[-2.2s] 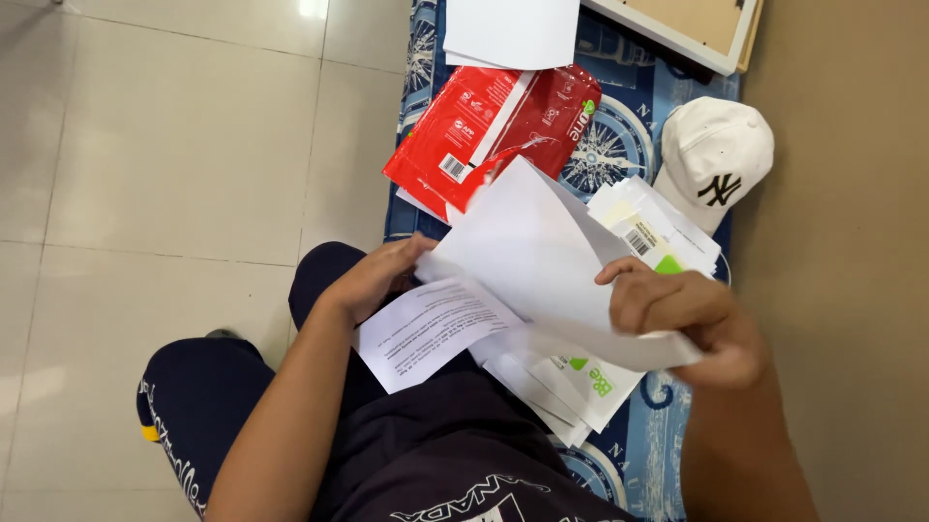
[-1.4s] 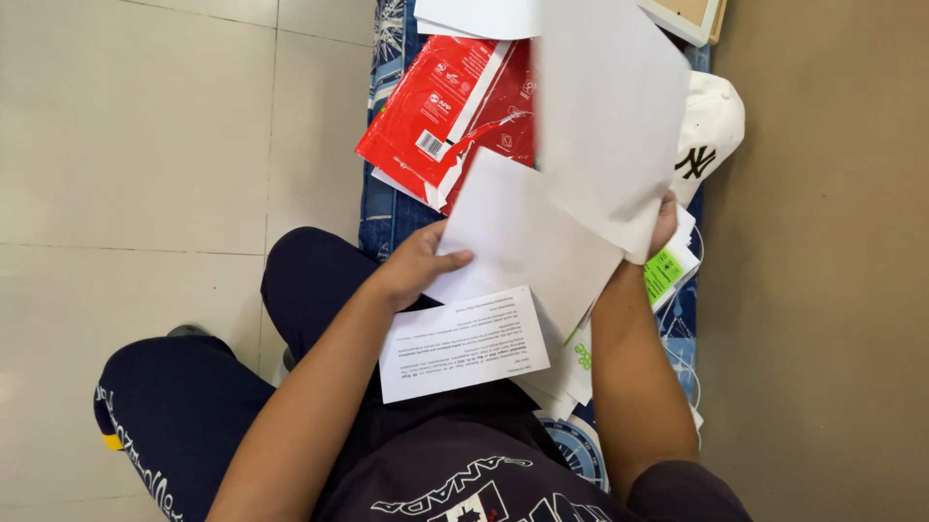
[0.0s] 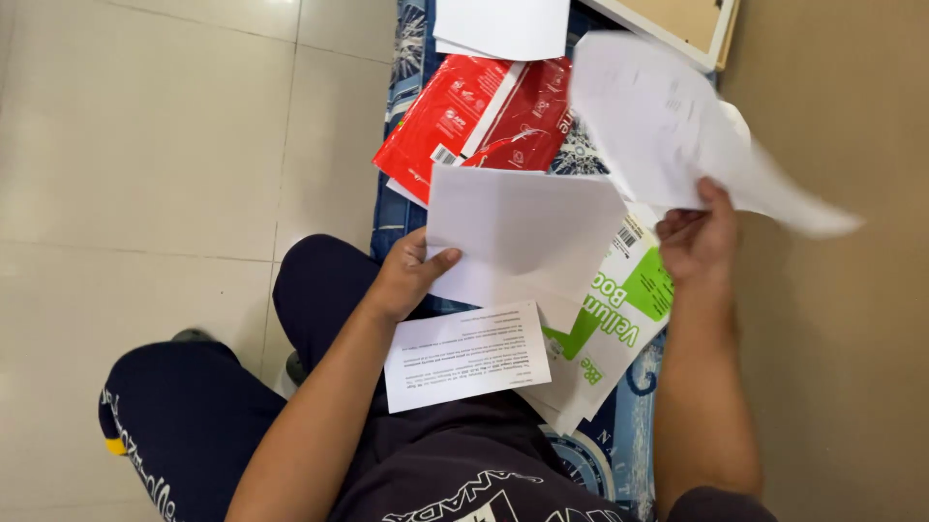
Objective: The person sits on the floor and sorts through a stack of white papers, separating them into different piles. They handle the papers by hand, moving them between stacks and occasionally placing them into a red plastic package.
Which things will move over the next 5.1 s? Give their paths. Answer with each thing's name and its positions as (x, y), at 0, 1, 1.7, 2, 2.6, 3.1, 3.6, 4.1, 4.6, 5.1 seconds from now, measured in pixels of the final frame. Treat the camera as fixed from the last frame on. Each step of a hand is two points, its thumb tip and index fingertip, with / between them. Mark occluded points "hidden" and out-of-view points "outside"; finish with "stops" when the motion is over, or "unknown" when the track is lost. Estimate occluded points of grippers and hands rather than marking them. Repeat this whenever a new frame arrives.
folded white paper sheets: (518, 239) (511, 255) (370, 150) (342, 195) (448, 244) (483, 279) (454, 330) (447, 328) (450, 311) (412, 266)
long white paper sheet: (682, 138) (522, 233) (378, 278) (315, 309) (388, 336) (404, 354) (367, 371) (357, 371) (355, 370) (334, 345)
red plastic paper package: (479, 119) (479, 119) (479, 119) (504, 107) (518, 72) (524, 75) (500, 88) (502, 92) (521, 68) (531, 73)
left hand: (459, 253)/(466, 238) (463, 254)/(455, 218) (328, 188)/(317, 166) (282, 210)/(286, 192) (395, 237)/(400, 229) (430, 258)/(432, 262) (416, 283)/(420, 290) (408, 283)/(412, 289) (401, 262)/(411, 264) (370, 234)/(377, 238)
right hand: (704, 183)/(697, 187) (563, 283)/(560, 275) (572, 159)/(555, 140) (453, 216)/(465, 180) (564, 223)/(584, 197) (501, 193)/(497, 171) (445, 237)/(435, 152) (452, 233)/(439, 200) (474, 156)/(473, 155) (476, 136)/(479, 140)

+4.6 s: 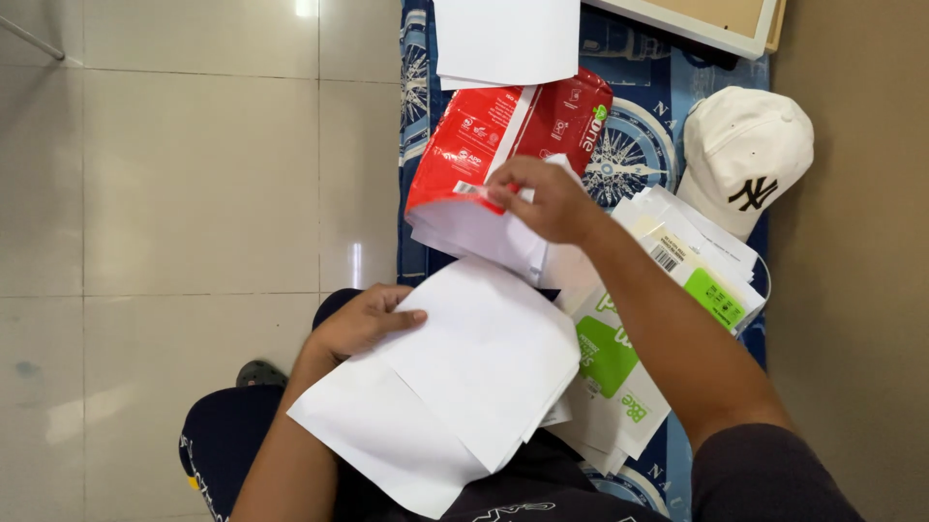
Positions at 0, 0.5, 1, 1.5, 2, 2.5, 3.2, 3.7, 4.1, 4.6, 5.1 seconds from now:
folded white paper sheets: (479, 360) (440, 313) (441, 299) (424, 301) (439, 292) (512, 234) (514, 225) (504, 235) (520, 220) (538, 185) (510, 216)
long white paper sheet: (389, 428) (368, 401) (377, 380) (363, 381) (379, 378) (473, 296) (472, 249) (460, 268) (494, 252) hidden hidden
red plastic paper package: (508, 157) (515, 164) (508, 164) (512, 162) (510, 164) (529, 151) (529, 152) (528, 152) (533, 145) (540, 121) (528, 128)
left hand: (426, 316)/(437, 312) (394, 288)/(403, 287) (384, 264)/(397, 262) (372, 260)/(387, 257) (383, 258)/(399, 252) (445, 207)/(440, 205) (437, 213)/(441, 206) (443, 258)/(443, 244) (465, 222)/(467, 209) (495, 160)/(505, 148) (454, 208)/(454, 202)
right hand: (490, 201)/(490, 198) (490, 181)/(495, 183) (505, 172)/(510, 180) (495, 263)/(483, 210) (559, 247)/(550, 246) (610, 250)/(599, 247) (612, 247)/(605, 247) (600, 239)/(597, 240) (615, 247)/(613, 248) (610, 251)/(606, 250) (589, 238)/(586, 246)

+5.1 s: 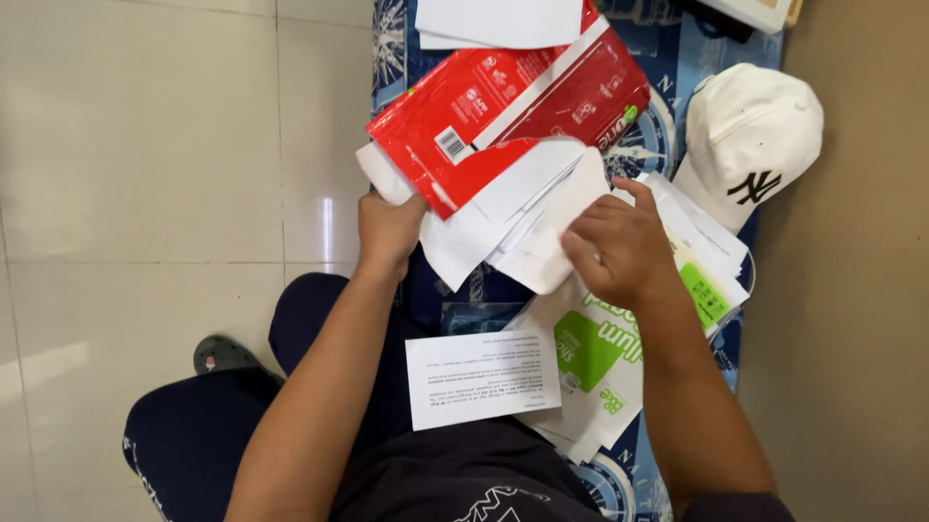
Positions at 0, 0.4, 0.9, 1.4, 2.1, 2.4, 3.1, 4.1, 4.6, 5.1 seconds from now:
folded white paper sheets: (486, 210) (505, 200) (530, 181) (498, 254) (462, 250) (462, 250) hidden hidden hidden hidden
red plastic paper package: (511, 116) (533, 103) (542, 104) (517, 173) (507, 177) (507, 177) (507, 154) (514, 170) (505, 165) (505, 165)
folded printed letter: (482, 378) (482, 378) (482, 378) (482, 378) (481, 370) (427, 351) (422, 242) (506, 243) stops
clear and green vellum board wrapper: (621, 328) (621, 328) (621, 328) (621, 328) (621, 328) (621, 328) (621, 328) (599, 351) (583, 393) (498, 332)
left hand: (425, 196)/(425, 187) (452, 173)/(445, 171) (494, 158)/(484, 152) (458, 221)/(450, 203) (448, 358)/(424, 324) (385, 337)/(377, 328) (377, 226)/(369, 220) (509, 335)/(480, 329) (525, 389)/(530, 381) (466, 333)/(473, 324)
right hand: (573, 243)/(569, 250) (520, 241)/(526, 235) (518, 266)/(530, 243) (482, 328)/(474, 317) (518, 377)/(514, 330) (529, 313)/(531, 302) (495, 185)/(501, 183) (638, 347)/(674, 326) (685, 359)/(661, 342) (653, 335)/(712, 296)

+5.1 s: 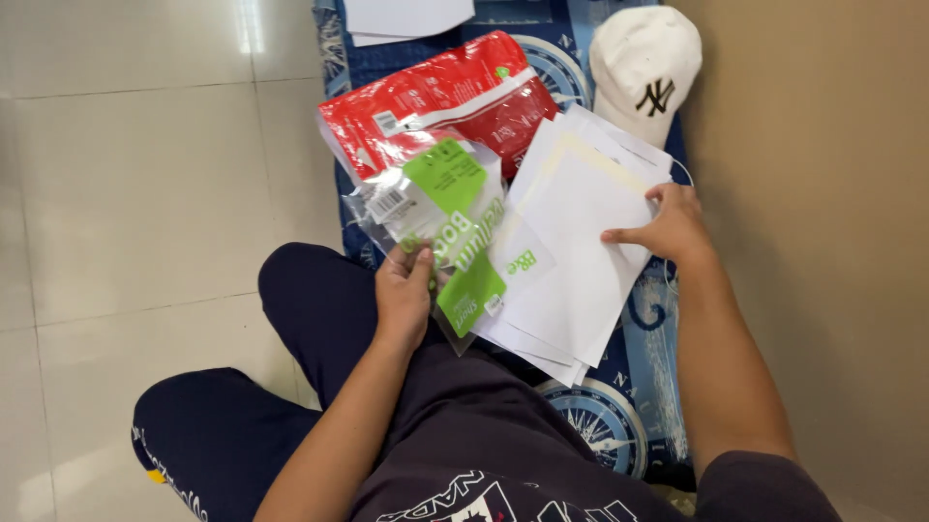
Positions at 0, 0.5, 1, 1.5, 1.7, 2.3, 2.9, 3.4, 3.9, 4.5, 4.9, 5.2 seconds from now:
folded printed letter: (441, 155) (441, 155) (441, 155) (441, 155) (441, 155) (441, 155) (380, 193) (464, 178) (455, 209) (454, 175) (432, 168) hidden
clear and green vellum board wrapper: (453, 239) (461, 240) (478, 246) (387, 259) (372, 263) (387, 264) (370, 266) (368, 258) (357, 259) (363, 268) (361, 266) (353, 278)
left hand: (427, 249)/(432, 242) (443, 255)/(448, 251) (453, 254)/(460, 256) (354, 253)/(344, 241) (329, 253)/(318, 235) (352, 260)/(349, 246) (327, 258)/(326, 247) (324, 254)/(322, 241) (316, 258)/(310, 249) (319, 264)/(314, 253) (318, 265)/(314, 253) (323, 274)/(321, 262)
right hand: (606, 236)/(653, 193) (606, 237)/(652, 192) (587, 231)/(635, 170) (553, 193)/(585, 158) (453, 170)/(450, 122) (460, 118)/(475, 100) (404, 208)/(400, 200) (496, 152)/(498, 135) (466, 197)/(465, 208) (485, 158)/(481, 150) (446, 147)/(494, 139) (436, 168)/(475, 148)

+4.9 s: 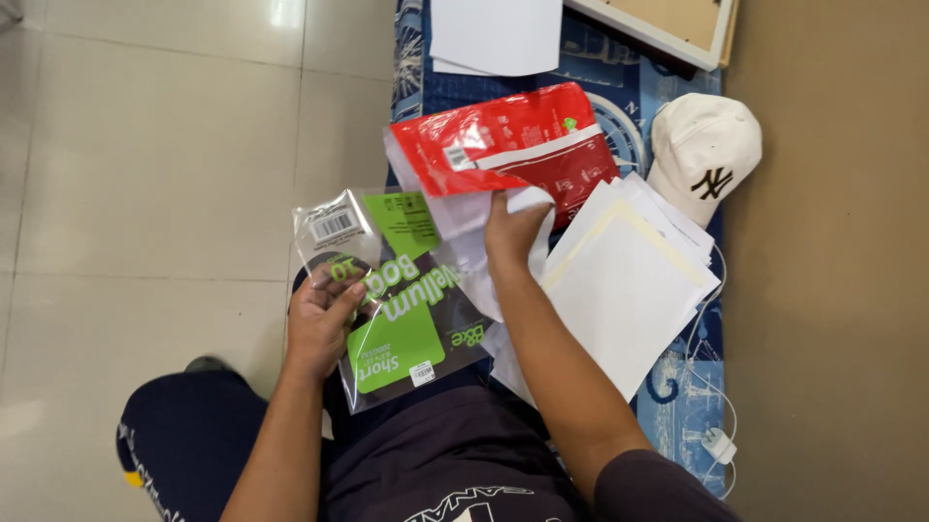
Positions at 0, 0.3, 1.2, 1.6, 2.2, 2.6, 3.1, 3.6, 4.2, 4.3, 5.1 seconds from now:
red plastic paper package: (502, 154) (502, 154) (500, 158) (501, 156) (510, 122) (505, 137) (513, 149) (507, 146) stops
clear and green vellum board wrapper: (395, 293) (392, 309) (379, 306) (358, 331) (440, 249) (437, 229) (447, 222) (437, 221) (427, 208) (422, 209) (488, 208)
left hand: (359, 288)/(356, 274) (370, 303)/(370, 290) (336, 275)/(335, 280) (315, 273)/(318, 275) (411, 194)/(398, 194) (413, 160)/(407, 156) (426, 153)/(437, 144) (425, 167)/(415, 148) (497, 231)/(503, 192) (476, 225)/(472, 182) (454, 178)/(444, 169)
right hand: (499, 189)/(544, 189) (488, 210)/(528, 198) (429, 221)/(431, 194) (430, 189)/(434, 178) (478, 127)/(481, 118) (491, 142)/(501, 130) (529, 238)/(573, 231) (534, 235)/(541, 243) (544, 239)/(553, 258) (544, 238)/(551, 255) (547, 237)/(570, 256)

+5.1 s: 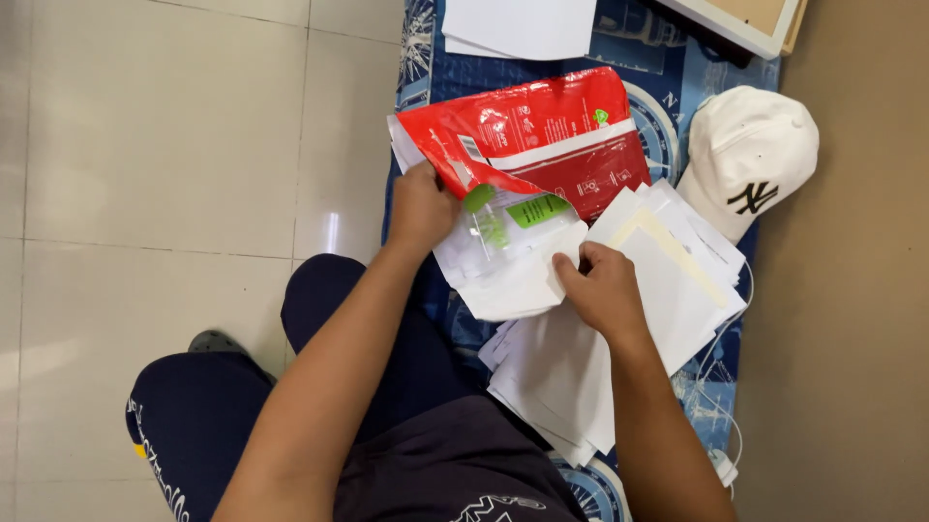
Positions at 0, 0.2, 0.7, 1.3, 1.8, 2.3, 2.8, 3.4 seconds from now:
red plastic paper package: (523, 152) (523, 153) (517, 169) (509, 165) (513, 158) (512, 160) (512, 155) (519, 190)
clear and green vellum board wrapper: (496, 220) (495, 224) (466, 228) (411, 216) (462, 224) (469, 222) (477, 230) hidden
left hand: (462, 186)/(452, 175) (428, 182)/(405, 178) (438, 202)/(402, 208) (408, 206)/(400, 197) (433, 210)/(433, 200) (442, 213)/(445, 195) (440, 163)/(460, 167) (424, 208)/(413, 213)
right hand: (558, 259)/(581, 281) (557, 256)/(578, 279) (516, 116)/(503, 89) (476, 245)/(465, 210) (513, 314)/(515, 304) (519, 314)/(522, 309) (513, 312)/(515, 303) (519, 153)/(505, 111)

